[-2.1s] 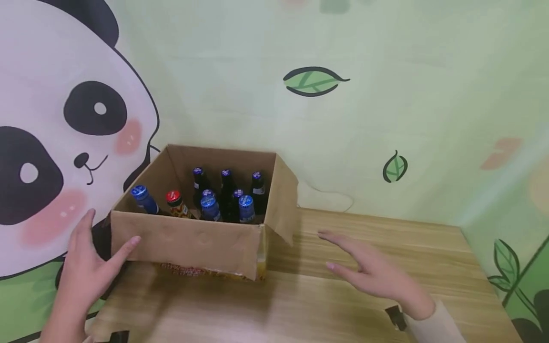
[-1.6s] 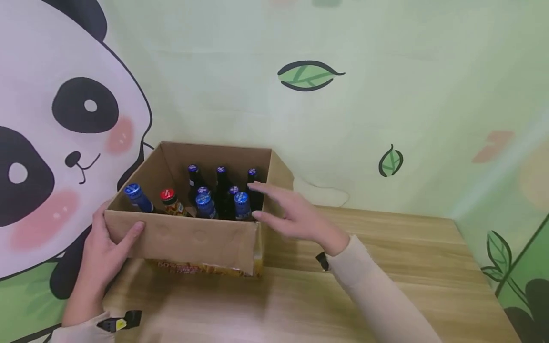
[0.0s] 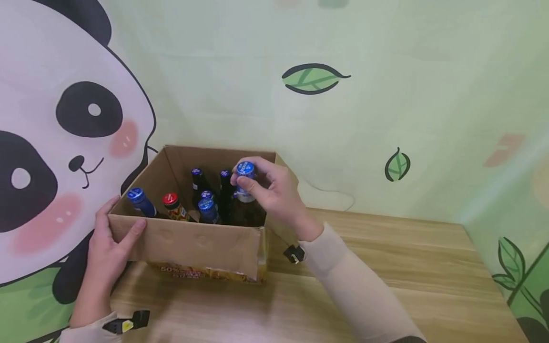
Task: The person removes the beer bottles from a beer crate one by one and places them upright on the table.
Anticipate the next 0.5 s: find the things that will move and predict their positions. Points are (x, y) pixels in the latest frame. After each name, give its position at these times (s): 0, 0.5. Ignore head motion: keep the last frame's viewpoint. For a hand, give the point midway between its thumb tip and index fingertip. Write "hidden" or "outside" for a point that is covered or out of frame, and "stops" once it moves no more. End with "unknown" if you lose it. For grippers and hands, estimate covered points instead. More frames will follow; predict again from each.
golden beer bottle with blue cap and label: (247, 202) (270, 169)
right hand: (235, 176) (293, 106)

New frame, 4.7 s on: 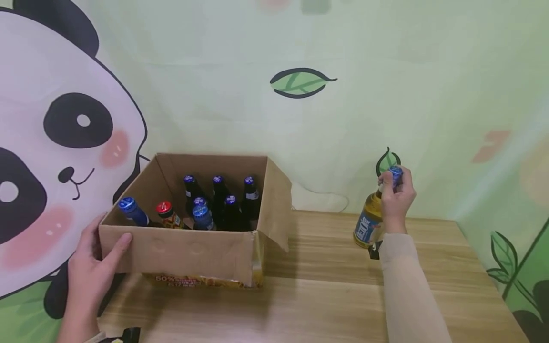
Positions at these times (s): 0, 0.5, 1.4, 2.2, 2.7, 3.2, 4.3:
right hand: (376, 170) (375, 170) (374, 172) (376, 165) (374, 163) (341, 151) (202, 212)

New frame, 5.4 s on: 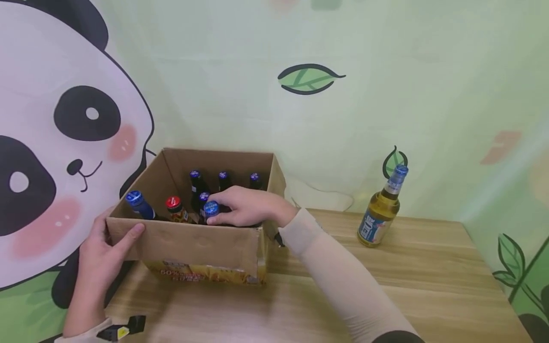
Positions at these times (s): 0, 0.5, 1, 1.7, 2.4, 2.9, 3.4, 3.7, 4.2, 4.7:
golden beer bottle with blue cap and label: (213, 213) (216, 211) (221, 209) (249, 191) (289, 176) (335, 210) (336, 242) (336, 252) (326, 268) (333, 265)
right hand: (214, 216) (214, 212) (215, 207) (247, 153) (334, 127) (387, 163) (356, 203) (346, 217) (330, 229) (338, 225)

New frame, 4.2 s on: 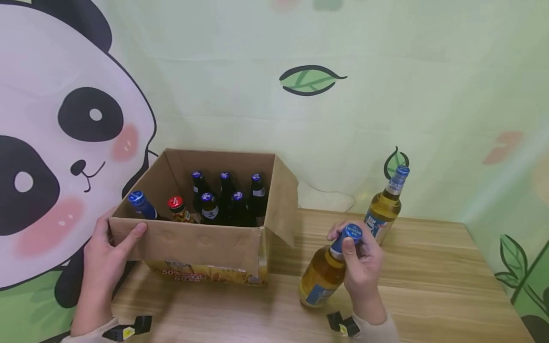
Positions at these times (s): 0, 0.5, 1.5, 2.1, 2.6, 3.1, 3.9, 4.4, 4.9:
golden beer bottle with blue cap and label: (328, 269) (334, 265) (359, 261) (355, 259) (373, 250) (384, 243) (390, 238) stops
right hand: (332, 229) (339, 226) (364, 218) (354, 216) (375, 209) (387, 201) (393, 196) stops

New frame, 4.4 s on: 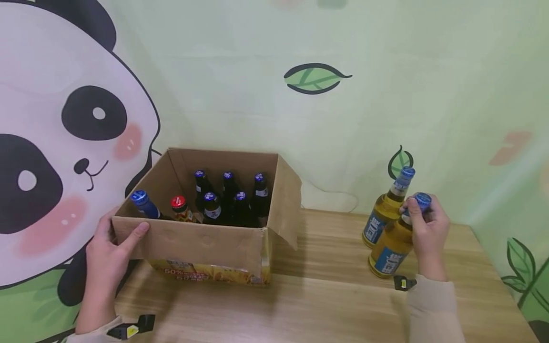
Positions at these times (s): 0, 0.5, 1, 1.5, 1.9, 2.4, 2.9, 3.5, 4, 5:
green beer bottle with red cap: (183, 211) (183, 211) (183, 211) (183, 211) (183, 211) (182, 211) (185, 211) (185, 208) (192, 195) (194, 198)
right hand: (396, 197) (395, 194) (396, 179) (334, 169) (238, 170) (180, 202) (183, 214) (179, 202) (181, 165) (181, 169)

